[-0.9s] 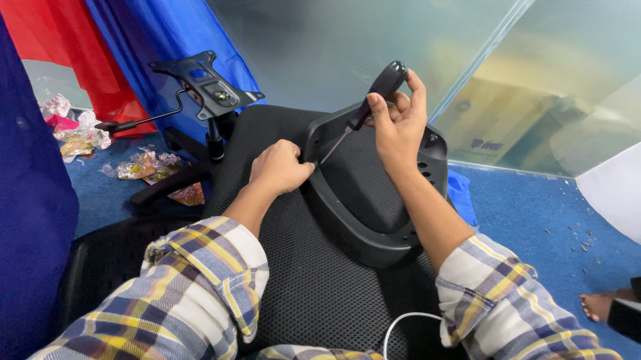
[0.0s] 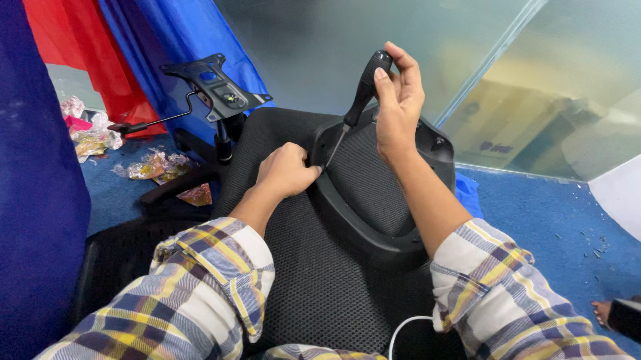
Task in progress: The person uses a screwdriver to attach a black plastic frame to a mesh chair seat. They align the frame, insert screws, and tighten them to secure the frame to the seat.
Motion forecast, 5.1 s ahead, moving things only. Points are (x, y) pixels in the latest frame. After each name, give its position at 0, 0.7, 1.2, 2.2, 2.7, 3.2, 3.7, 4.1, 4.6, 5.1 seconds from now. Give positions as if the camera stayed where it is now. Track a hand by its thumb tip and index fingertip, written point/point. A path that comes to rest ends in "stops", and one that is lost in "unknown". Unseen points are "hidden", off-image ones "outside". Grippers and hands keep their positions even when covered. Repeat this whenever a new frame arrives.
right hand: (375, 73)/(389, 47) (370, 69)/(387, 44) (367, 70)/(385, 53) (372, 64)/(382, 52) (371, 65)/(383, 53) (375, 59)/(383, 53) (374, 60)/(381, 50) (373, 63)/(390, 58) (372, 64)/(383, 55) (364, 70)/(379, 47)

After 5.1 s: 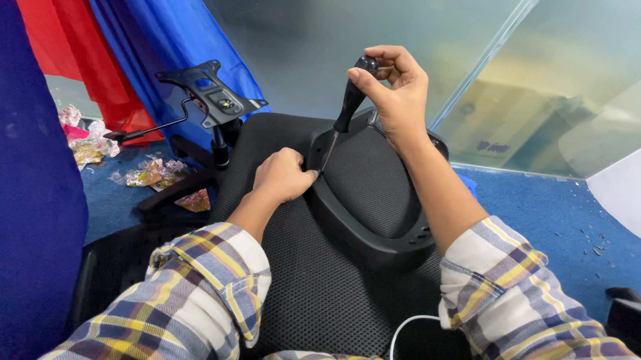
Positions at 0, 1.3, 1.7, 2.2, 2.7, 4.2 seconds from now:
black-handled screwdriver: (348, 111) (349, 108) (353, 113) (400, 111) (400, 137) (357, 152)
left hand: (314, 176)/(303, 176) (313, 174)/(301, 172) (313, 174)/(300, 175) (314, 169)/(301, 173) (310, 133)/(294, 126) (312, 129)/(351, 151)
right hand: (356, 74)/(369, 50) (362, 81)/(374, 54) (354, 100)/(380, 53) (415, 82)/(443, 60) (380, 119)/(386, 122) (341, 166)/(346, 161)

